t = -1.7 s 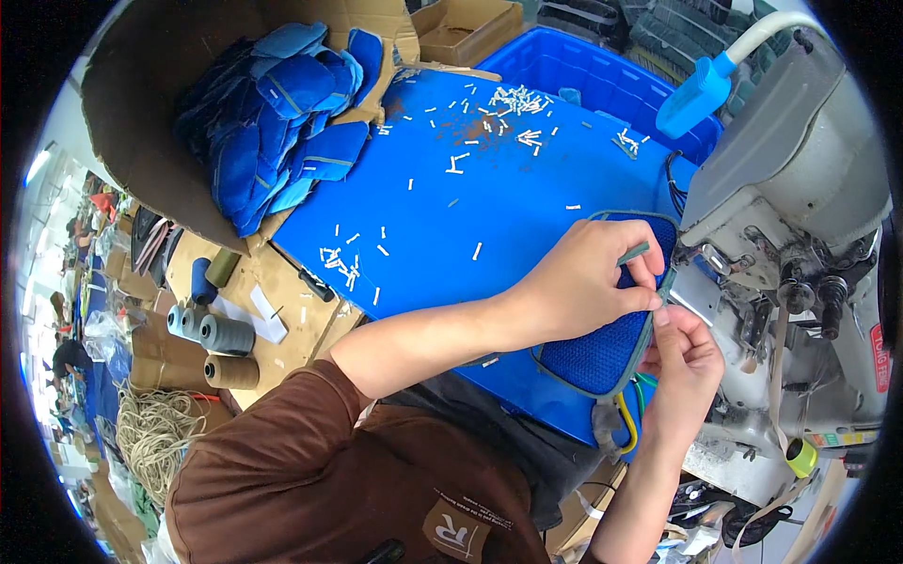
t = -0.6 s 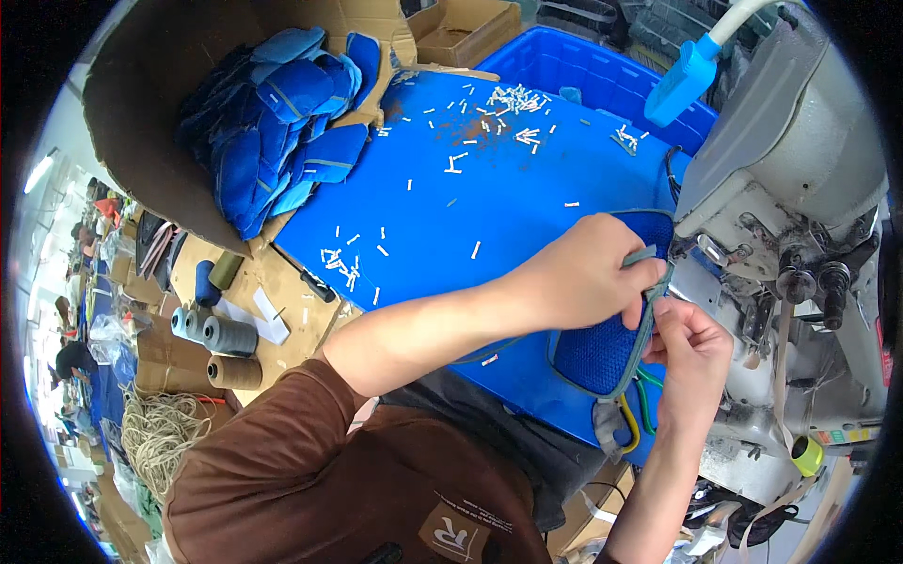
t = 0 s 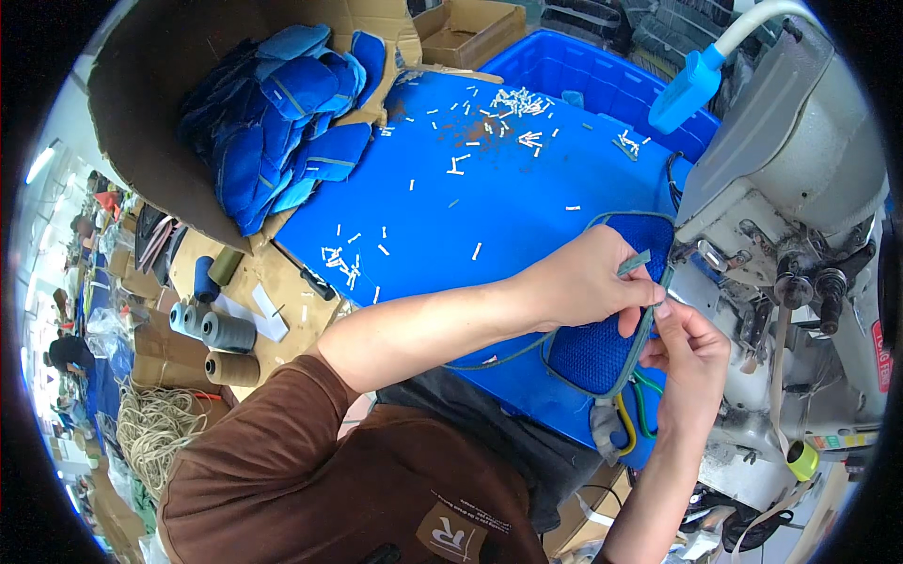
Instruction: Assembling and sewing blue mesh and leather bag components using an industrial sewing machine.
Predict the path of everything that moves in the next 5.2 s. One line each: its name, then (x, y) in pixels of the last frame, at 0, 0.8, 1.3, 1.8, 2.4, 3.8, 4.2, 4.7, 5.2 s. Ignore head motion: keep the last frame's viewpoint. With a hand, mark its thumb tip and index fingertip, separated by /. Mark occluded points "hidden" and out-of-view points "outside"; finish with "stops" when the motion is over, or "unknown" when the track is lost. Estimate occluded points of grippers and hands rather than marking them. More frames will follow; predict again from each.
small blue mesh pocket with gray trim: (612, 321) (612, 321) (611, 324) (608, 321) (611, 305) (631, 263) (633, 260) (654, 248) (650, 252)
yellow and green handled scissors: (631, 399) (631, 399) (631, 399) (631, 399) (631, 399) (631, 399) (631, 399) (631, 399) (620, 382)
long gray binding tape: (635, 262) (635, 265) (634, 271) (643, 263) (456, 350) (449, 353) (449, 353) hidden hidden
left hand: (657, 298)/(637, 319) (657, 300)/(632, 324) (648, 297)/(633, 299) (647, 304)/(634, 311) (622, 320)/(644, 309) (623, 314)/(651, 299) (622, 312)/(652, 296) (638, 337)/(653, 278) (631, 307)/(651, 273)
right hand: (660, 305)/(649, 300) (659, 306)/(650, 297) (656, 308)/(646, 318) (656, 312)/(648, 316) (652, 313)/(645, 311) (654, 309)/(647, 309) (658, 305)/(640, 326) (640, 392)/(655, 374) (621, 425)/(643, 398)

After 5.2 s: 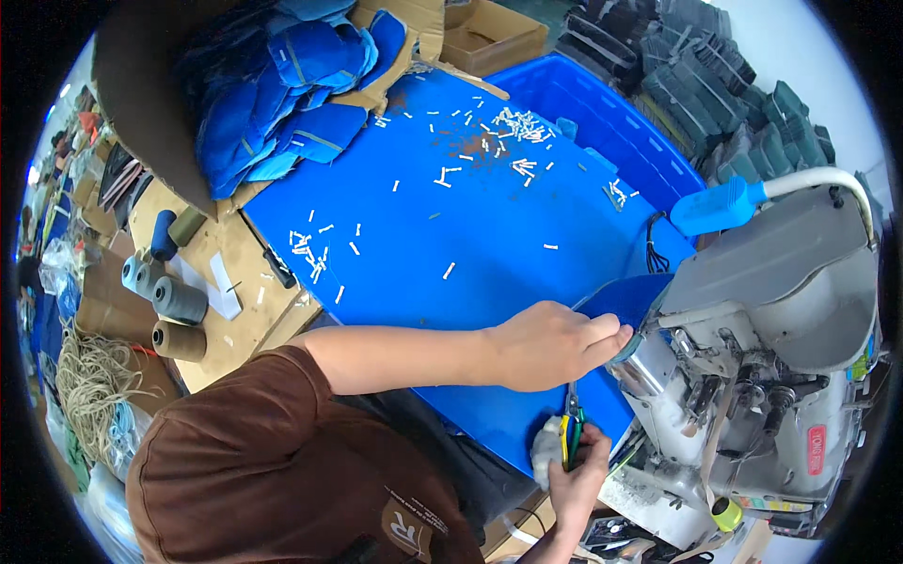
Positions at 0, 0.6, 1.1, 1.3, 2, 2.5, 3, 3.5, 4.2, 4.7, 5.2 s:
small blue mesh pocket with gray trim: (621, 307) (587, 304) (540, 190) (542, 139) (524, 137) stops
yellow and green handled scissors: (571, 422) (562, 371) (581, 381) (578, 379) (580, 378) stops
large blue mesh panel with gray stripe: hidden hidden hidden hidden hidden hidden hidden hidden hidden (210, 259) (215, 235)
long gray binding tape: hidden hidden hidden hidden hidden (533, 337) (517, 343) (509, 337) (501, 350) (487, 431) (481, 397)
bunch of blue fabric panels: (240, 138) (240, 138) (240, 138) (240, 138) (240, 138) (240, 138) (240, 138) (237, 130) (302, 173) stops
left hand: (595, 356)/(620, 330) (522, 325)/(551, 304) (501, 192)/(510, 170) (499, 152)/(506, 127) (546, 233)/(537, 214) (529, 239)/(531, 248) (294, 165)/(303, 127) (287, 147)/(288, 146) (441, 298)/(443, 268) (529, 357)/(513, 366) (238, 278)/(232, 248)
right hand: (560, 455)/(585, 433) (537, 387)/(578, 383) (565, 411)/(586, 394) (559, 405)/(581, 391) (559, 403)/(582, 393) (528, 379)/(521, 373) (510, 370)/(511, 363) (505, 367)/(502, 368) (484, 383)/(488, 384) (514, 405)/(509, 403) (508, 379)/(508, 372)

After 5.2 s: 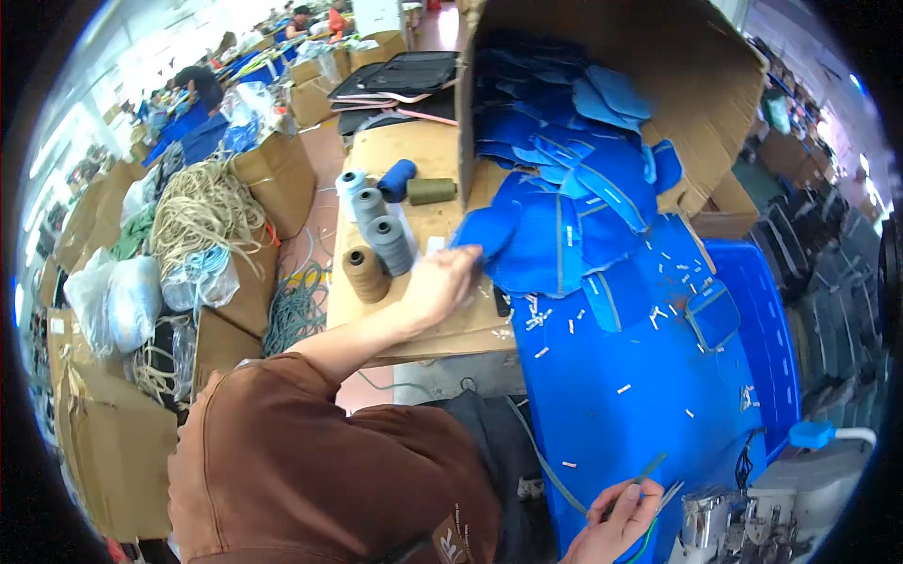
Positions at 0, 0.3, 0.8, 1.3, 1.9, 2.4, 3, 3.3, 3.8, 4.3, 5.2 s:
large blue mesh panel with gray stripe: (487, 233) (644, 364) (602, 442) (639, 488) (646, 495) (651, 506) (682, 490) (650, 512) (641, 516) (644, 490) (664, 475)
long gray binding tape: (632, 484) (607, 498) (568, 506) (630, 481) (651, 528) (650, 530) (632, 539) (642, 540) (653, 537) (664, 531) (685, 510)
left hand: (465, 273)/(479, 249) (594, 419)/(629, 399) (604, 439)/(638, 442) (634, 476)/(649, 470) (664, 507)/(675, 497) (648, 521)/(666, 512) (636, 501)/(641, 507) (637, 517)/(650, 512) (655, 523)/(668, 512) (684, 519)/(686, 505) (694, 497)/(696, 487)
right hand: (632, 484)/(632, 479) (594, 508)/(597, 508) (567, 525)/(573, 526) (618, 499)/(626, 501) (636, 534)/(642, 540) (634, 539)/(640, 546) (618, 548)/(626, 557) (628, 544)/(635, 558) (640, 541)/(648, 554) (635, 542)/(646, 543) (668, 520)/(665, 523)

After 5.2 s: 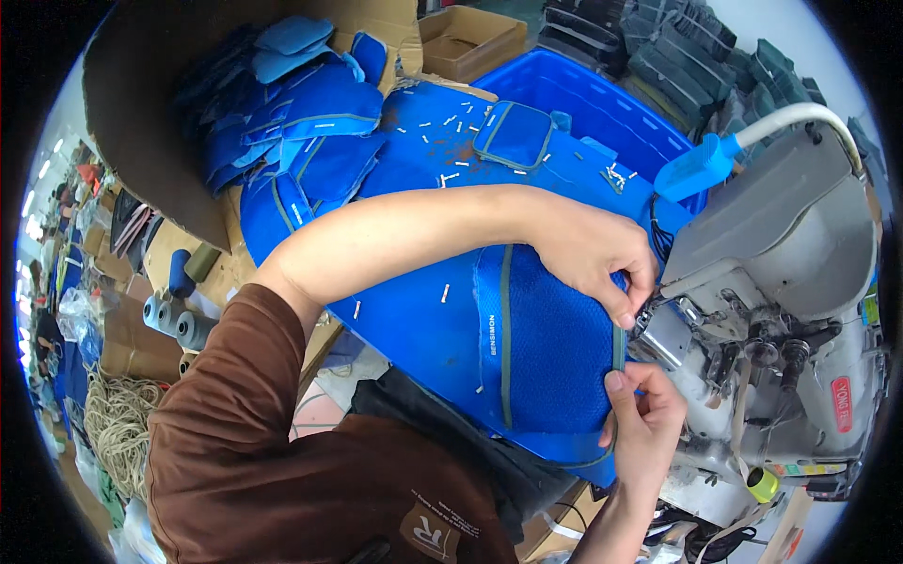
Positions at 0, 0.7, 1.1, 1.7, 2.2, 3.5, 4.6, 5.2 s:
large blue mesh panel with gray stripe: (550, 341) (582, 322) (589, 318) (616, 294) (597, 315) stops
long gray binding tape: (618, 352) (644, 327) (644, 326) (597, 453) (603, 403) (606, 400) (595, 401) (605, 409)
left hand: (614, 335)/(611, 320) (657, 297)/(663, 298) (653, 281)/(660, 259) (627, 377)/(638, 366) (536, 483)/(557, 472) (426, 562)/(480, 553) outside outside
right hand: (607, 375)/(610, 378) (640, 334)/(626, 350) (636, 336)/(626, 349) (511, 533)/(511, 518) (636, 406)/(591, 398) (590, 436)/(574, 439) (561, 430)/(553, 432) (569, 434)/(555, 437)

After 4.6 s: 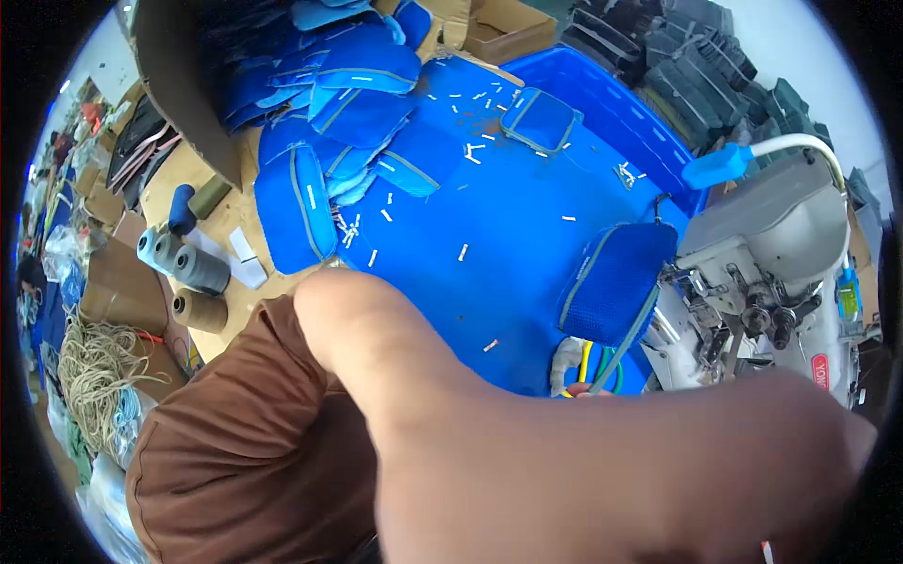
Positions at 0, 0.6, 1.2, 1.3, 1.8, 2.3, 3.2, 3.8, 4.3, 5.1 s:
large blue mesh panel with gray stripe: (617, 282) (617, 282) (617, 282) (617, 282) (643, 275) (637, 274) (638, 259) (634, 268) (626, 268) (626, 268)
long gray binding tape: (608, 371) (618, 377) (634, 354) (618, 374) (616, 382) (589, 368) (600, 366) (582, 341) (590, 343) (594, 343)
left hand: outside (636, 552)/(680, 536) (640, 458)/(679, 446) (634, 462)/(673, 452) (623, 344)/(655, 338) (626, 345)/(646, 331) (624, 338)/(648, 329) (622, 325)/(640, 319) stops
right hand: (575, 393)/(565, 397) (583, 397)/(568, 400) (582, 400)/(570, 404) (585, 401)/(571, 406) (596, 403)/(573, 410) (622, 343)/(622, 351) (631, 318)/(631, 318) (610, 309)/(610, 313) (623, 321)/(618, 319) (638, 329)/(630, 339)

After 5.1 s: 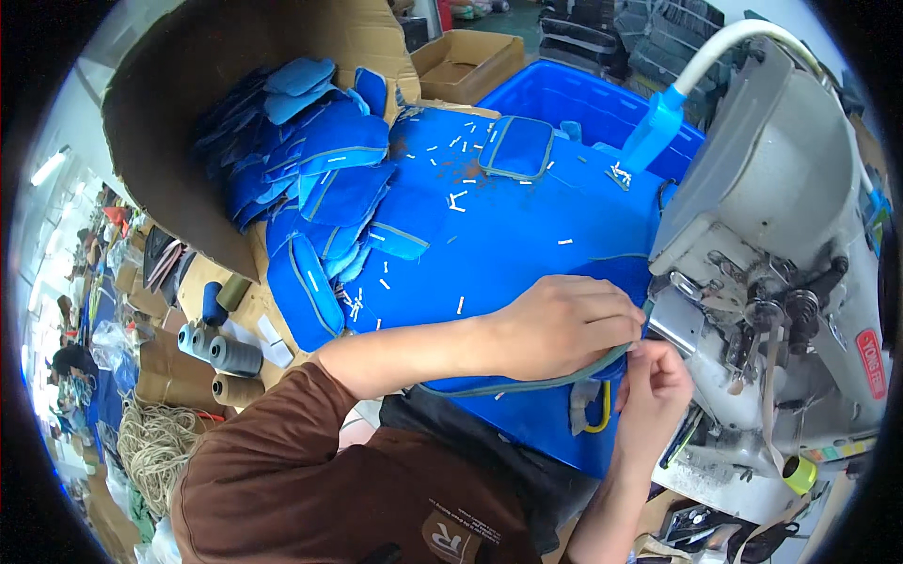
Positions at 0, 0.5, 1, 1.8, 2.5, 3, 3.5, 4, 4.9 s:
large blue mesh panel with gray stripe: (600, 282) (600, 285) (605, 279) (598, 289) (576, 345) (590, 364) (609, 321) (617, 300) (621, 289)
long gray binding tape: (580, 374) (582, 370) (584, 377) (581, 370) (584, 362) (587, 350) (593, 379) (595, 387) (591, 363)
right hand: (631, 344)/(624, 358) (626, 339)/(621, 347) (621, 334)/(617, 335) (614, 343)/(610, 351) (618, 337)/(611, 345) (623, 334)/(619, 361) (640, 335)/(630, 333) (629, 357)/(618, 380) (623, 334)/(619, 341)

